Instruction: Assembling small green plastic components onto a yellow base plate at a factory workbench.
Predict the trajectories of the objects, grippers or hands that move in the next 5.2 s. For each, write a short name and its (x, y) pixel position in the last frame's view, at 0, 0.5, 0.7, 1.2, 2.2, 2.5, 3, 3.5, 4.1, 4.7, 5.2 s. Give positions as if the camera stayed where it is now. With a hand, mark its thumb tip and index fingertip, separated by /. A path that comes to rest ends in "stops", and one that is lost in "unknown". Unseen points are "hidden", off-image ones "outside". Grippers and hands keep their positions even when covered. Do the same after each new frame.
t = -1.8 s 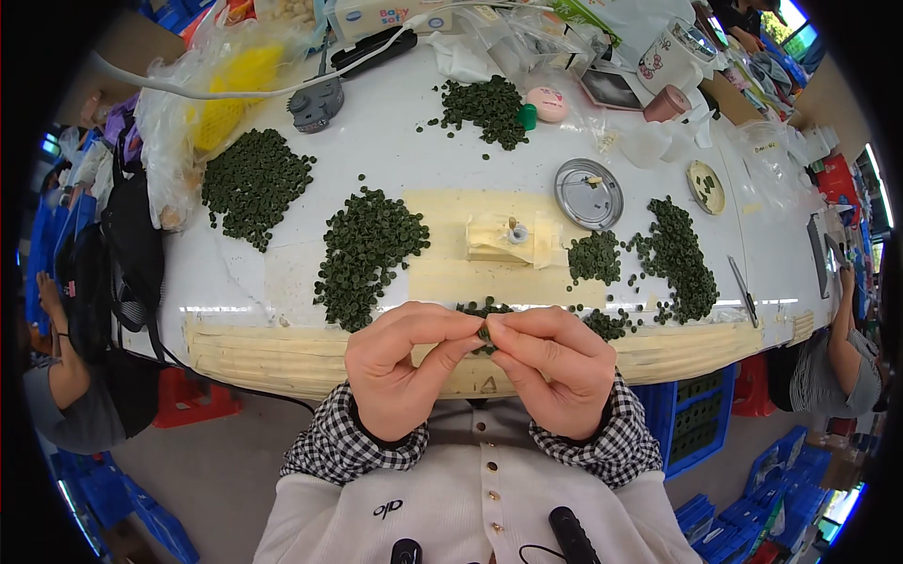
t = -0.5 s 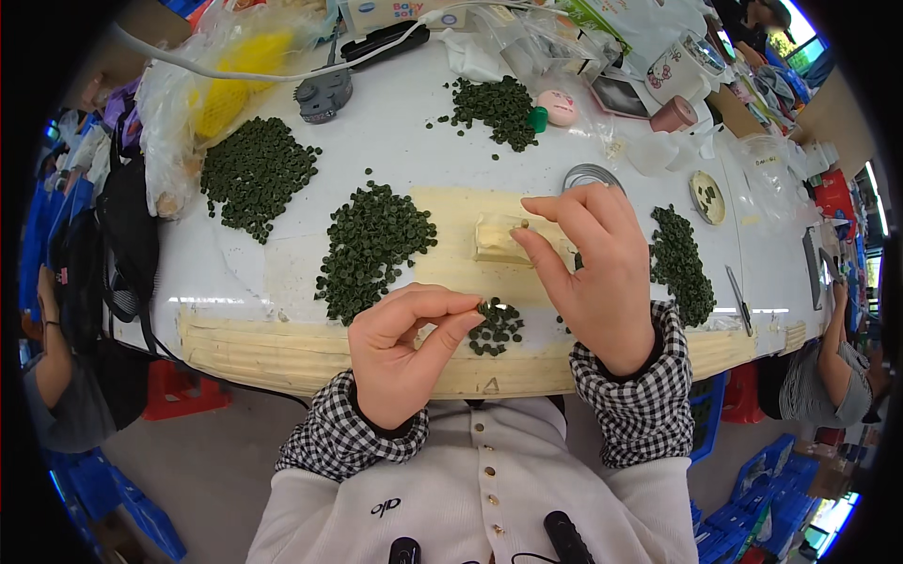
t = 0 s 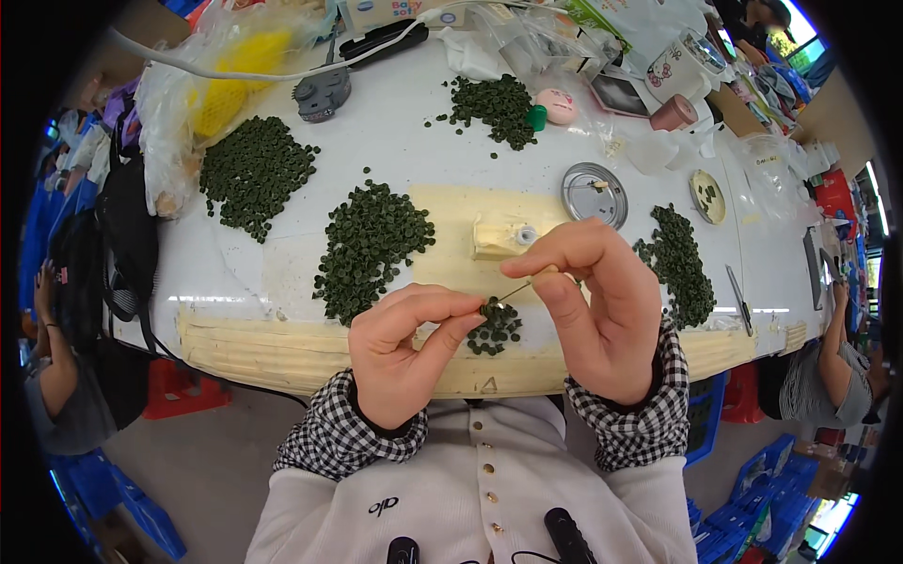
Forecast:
needle applicator with tan handle: (533, 279) (521, 286) (529, 280) (525, 223) stops
small green plastic disc: (484, 309) (485, 309) (484, 310) (481, 306) (484, 308) (462, 307) (480, 325) (482, 332) (488, 325) hidden hidden
left hand: (467, 319)/(473, 303) (469, 320)/(471, 303) (468, 321)/(471, 304) (466, 319)/(469, 299) (469, 318)/(475, 299) (449, 316)/(448, 301) (466, 332)/(468, 315) (468, 340)/(475, 322) (470, 336)/(473, 320) (446, 332)/(445, 325) (405, 271)/(403, 262)
right hand: (530, 279)/(539, 264) (522, 288)/(518, 280) (532, 275)/(530, 266) (547, 235)/(551, 212) (509, 346)/(492, 305) (571, 317)/(573, 289) (502, 371)/(490, 324) (506, 367)/(487, 331) (521, 353)/(508, 316) (560, 325)/(566, 314) (552, 331)/(555, 315)

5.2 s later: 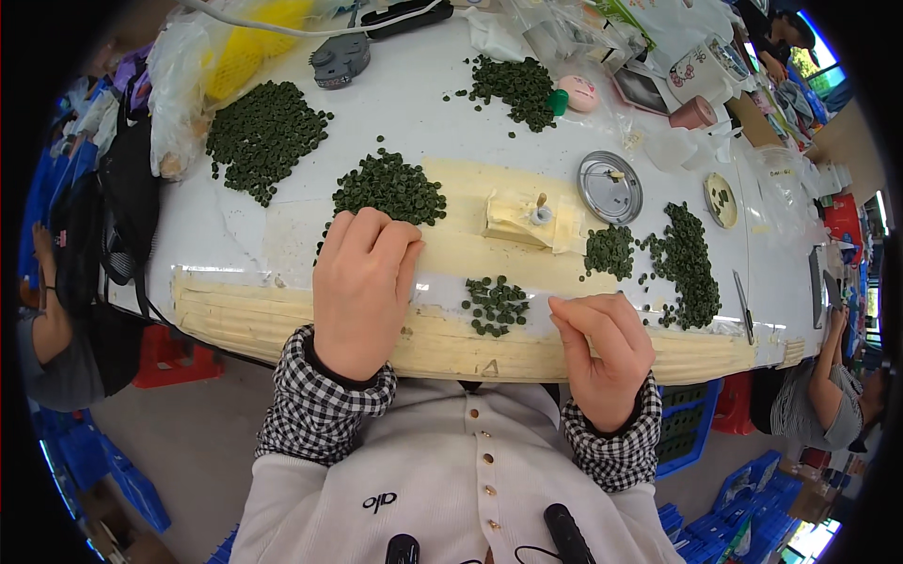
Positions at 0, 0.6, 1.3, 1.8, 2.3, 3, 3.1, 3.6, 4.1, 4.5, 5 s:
needle applicator with tan handle: (542, 202) (542, 202) (542, 202) (542, 202) (542, 202) (542, 202) (542, 202) (542, 202) (576, 246) (539, 270) (572, 237)
left hand: (410, 245)/(409, 235) (478, 318)/(489, 300) (483, 317)/(489, 297) (480, 319)/(488, 296) (490, 319)/(494, 291) (482, 322)/(489, 300) (485, 322)/(491, 299) (477, 312)/(482, 292) stops
right hand: (558, 318)/(563, 301) (519, 322)/(522, 304) (508, 322)/(513, 304) (505, 333)/(504, 307) (508, 331)/(509, 302) (507, 338)/(503, 305) (507, 337)/(504, 304) (569, 221)/(579, 199) (577, 245)/(594, 225) (525, 275)/(531, 263) (554, 238)/(567, 229)

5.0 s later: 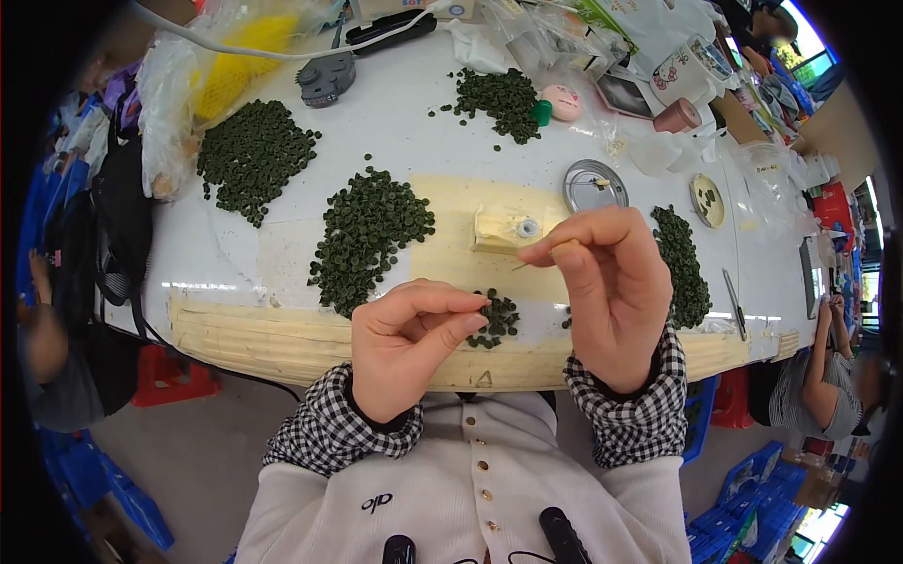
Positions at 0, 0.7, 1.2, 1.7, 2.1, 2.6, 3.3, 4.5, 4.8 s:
needle applicator with tan handle: (559, 250) (525, 218) stops
small green plastic disc: (485, 310) (483, 306) (484, 311) (486, 312) (457, 318) hidden hidden hidden hidden
small green plastic disc: hidden hidden hidden hidden hidden (393, 259) (460, 315) (497, 324) (497, 325)
left hand: (472, 325)/(477, 302) (464, 321)/(470, 298) (470, 324)/(478, 306) (473, 325)/(480, 309) (430, 331)/(441, 322) (380, 270)/(378, 261) (449, 322)/(442, 304) (479, 324)/(493, 313) (475, 314)/(493, 316)
right hand: (542, 251)/(555, 241) (513, 339)/(503, 296) (505, 348)/(493, 307) (505, 350)/(494, 308) (583, 314)/(588, 302) (566, 310)/(570, 301) (532, 335)/(523, 315) (506, 331)/(509, 317) (505, 336)/(510, 319)

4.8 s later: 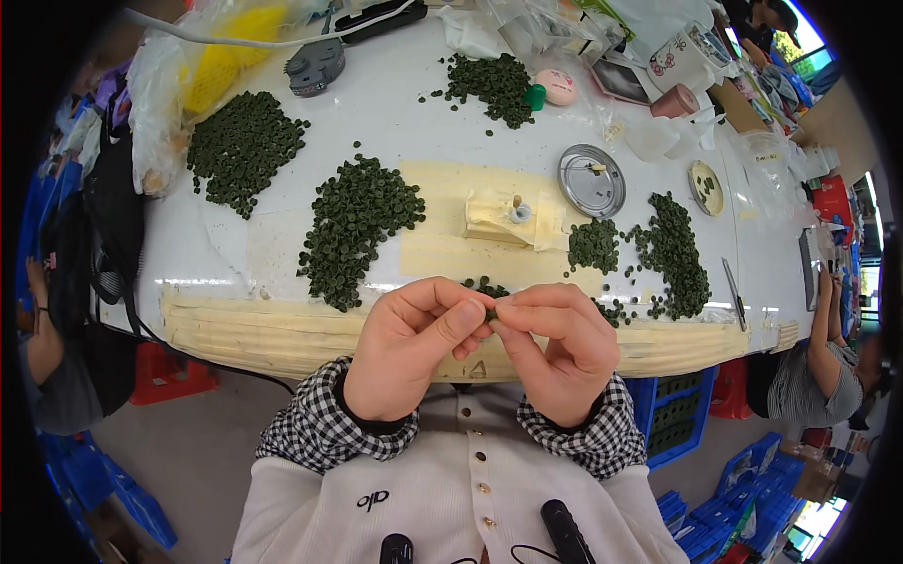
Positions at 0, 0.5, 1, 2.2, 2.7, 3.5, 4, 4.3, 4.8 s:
needle applicator with tan handle: (516, 203) (516, 203) (516, 203) (516, 203) (519, 195) (510, 259) (552, 220) (517, 198) (522, 198)
small green plastic disc: (490, 314) (491, 310) (485, 300) (482, 300) (467, 274) stops
left hand: (466, 303)/(485, 305) (469, 302)/(489, 308) (474, 315)/(476, 293) (466, 316)/(471, 293) (452, 293)/(457, 266) stops
right hand: (499, 325)/(502, 308) (501, 321)/(503, 303) (497, 334)/(490, 305) (496, 331)/(490, 290) (526, 206)/(534, 189) (495, 263)/(510, 249) (545, 214)/(560, 209) (529, 200)/(549, 188) (495, 320)/(483, 277)

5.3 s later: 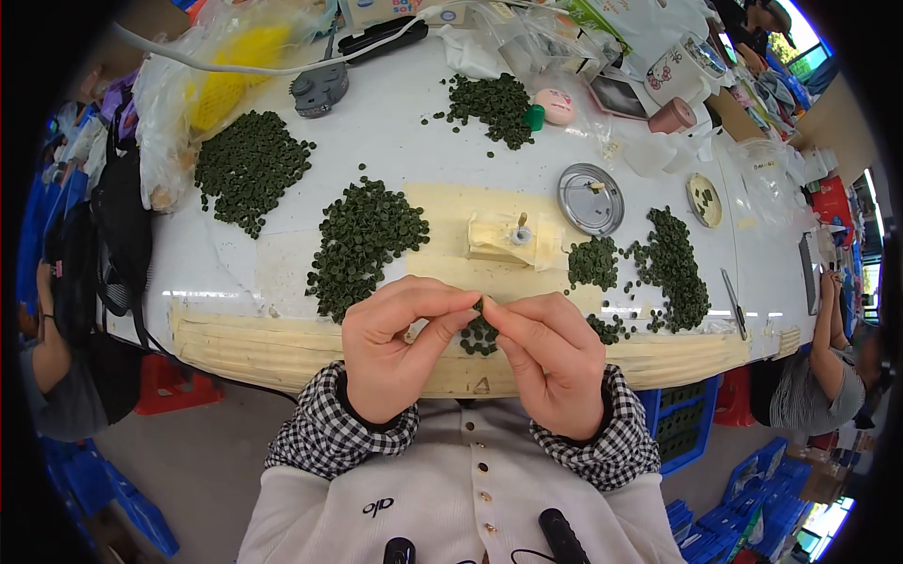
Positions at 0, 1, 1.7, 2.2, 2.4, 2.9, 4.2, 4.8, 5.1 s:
small green plastic disc: hidden hidden hidden hidden hidden (443, 308) (495, 323) (488, 326) (485, 322)
left hand: (462, 315)/(469, 296) (402, 296)/(407, 284) (404, 269)/(422, 235) (396, 315)/(401, 298) (406, 288)/(412, 271) (438, 319)/(440, 292) (476, 338)/(487, 312) (475, 338)/(486, 311) (471, 339)/(477, 308)
right hand: (502, 336)/(489, 302) (563, 331)/(570, 323) (567, 329)/(574, 327) (565, 330)/(570, 320) (565, 329)/(567, 316) (548, 321)/(556, 311) (500, 333)/(506, 313) (503, 345)/(497, 323) (499, 347)/(494, 322)

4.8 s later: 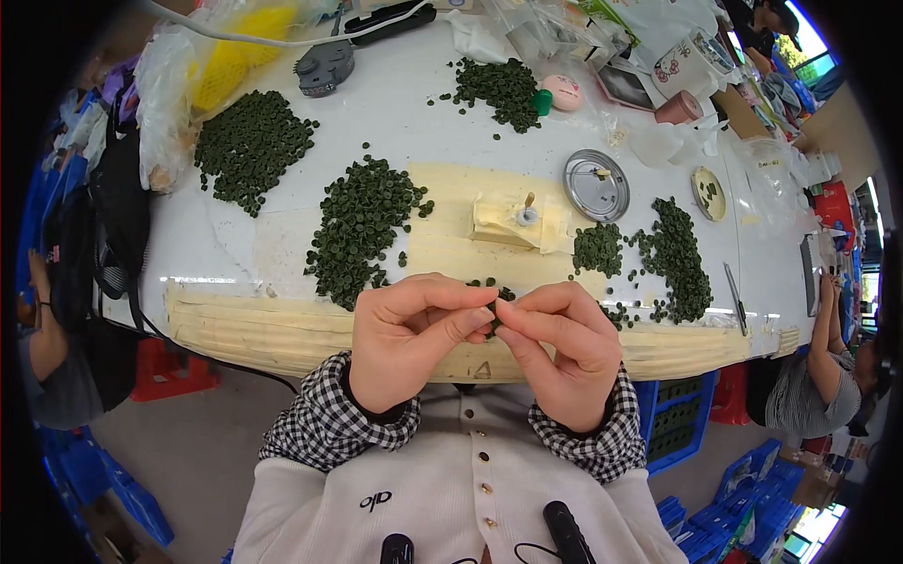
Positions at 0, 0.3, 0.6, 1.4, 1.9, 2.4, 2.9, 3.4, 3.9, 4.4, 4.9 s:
needle applicator with tan handle: (529, 202) (529, 202) (529, 202) (529, 202) (538, 267) (536, 261) (530, 202) stops
small green plastic disc: (492, 307) (489, 304) (492, 304) (487, 299) (486, 299) (487, 299) (479, 293) (482, 295) (483, 294) (485, 297) (489, 302)
left hand: (478, 320)/(490, 293) (474, 320)/(482, 289) (476, 321)/(484, 295) (473, 313)/(479, 291) (473, 315)/(478, 292) (473, 313)/(478, 291) (467, 309)/(472, 285) (470, 308)/(476, 285) (469, 306)/(473, 286) (471, 310)/(479, 288) (478, 315)/(486, 296)
right hand: (507, 328)/(502, 304) (503, 330)/(499, 303) (502, 331)/(499, 305) (551, 212)/(559, 187) (531, 269)/(537, 254) (545, 258)/(535, 250) (549, 228)/(553, 205) (500, 333)/(489, 288) (503, 331)/(492, 286) (507, 331)/(494, 292) (517, 333)/(503, 298)

